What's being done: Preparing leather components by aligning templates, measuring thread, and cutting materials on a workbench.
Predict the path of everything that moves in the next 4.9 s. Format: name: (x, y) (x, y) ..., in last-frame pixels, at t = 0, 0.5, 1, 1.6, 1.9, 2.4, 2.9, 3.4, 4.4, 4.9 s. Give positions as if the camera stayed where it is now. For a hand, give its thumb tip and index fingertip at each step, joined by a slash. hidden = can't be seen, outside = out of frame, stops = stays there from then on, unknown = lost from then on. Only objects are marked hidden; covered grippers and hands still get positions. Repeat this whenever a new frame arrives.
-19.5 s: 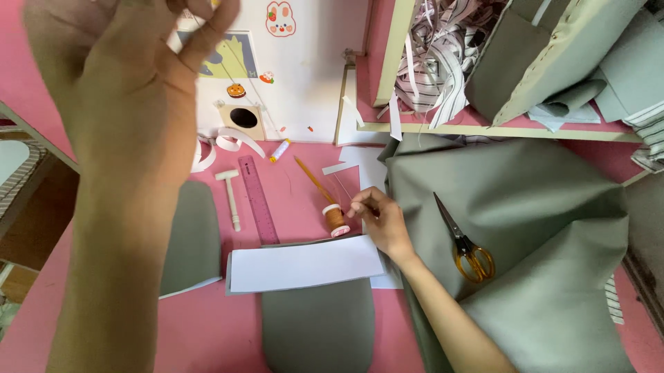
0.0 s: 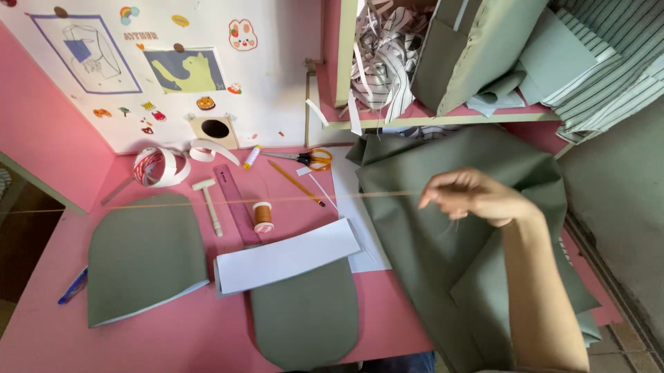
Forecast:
length of brown thread: (223, 202) (262, 232) (277, 250) (310, 224) (319, 213) (335, 230) (337, 227) (336, 220) (321, 224) (321, 225)
right hand: (429, 192)/(424, 203) (442, 208)/(439, 205) (387, 203)/(365, 203) (335, 229)/(328, 230) (334, 216)/(335, 208) (342, 209)/(338, 208) (349, 206)/(343, 205) (343, 211)/(340, 208) (325, 233)/(325, 235) (325, 228)/(325, 232)

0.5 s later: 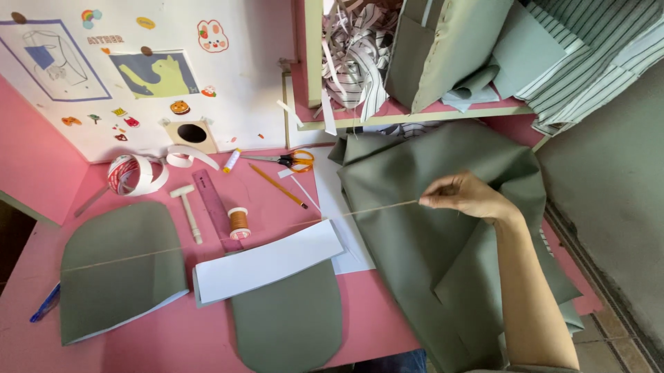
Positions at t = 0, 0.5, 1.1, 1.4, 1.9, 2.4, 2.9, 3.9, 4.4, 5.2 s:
length of brown thread: (244, 236) (259, 253) (290, 225) (300, 213) (317, 230) (319, 227) (318, 219) (303, 225) (303, 226) (303, 217)
right hand: (423, 202)/(420, 200) (367, 200)/(345, 202) (315, 229)/(308, 230) (315, 216)/(316, 208) (324, 209)/(319, 208) (331, 205)/(325, 205) (325, 210)/(322, 208) (307, 233)/(307, 236) (306, 229)/(306, 233) (315, 220)/(312, 219)

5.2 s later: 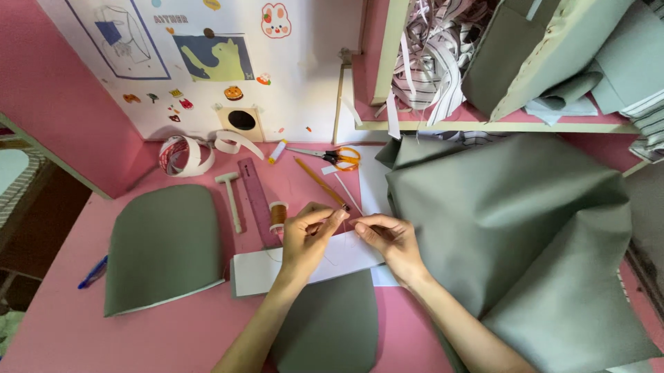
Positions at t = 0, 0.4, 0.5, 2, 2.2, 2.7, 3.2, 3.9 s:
length of brown thread: (345, 223) (349, 222) (346, 219) (352, 230) (352, 230) (354, 225) (360, 224) (395, 219)
left hand: (343, 214)/(344, 213) (340, 212)/(343, 211) (339, 212)/(343, 211) (352, 222)/(355, 215) (355, 223)/(357, 217) (351, 224)/(353, 220) (356, 224)/(357, 224) (95, 191)/(107, 182)
right hand: (357, 227)/(354, 225) (356, 225)/(355, 221) (357, 224)/(355, 222) (355, 225)/(354, 238) (354, 226)/(354, 240) (357, 224)/(360, 220) (362, 219)/(360, 222) (540, 175)/(560, 171)

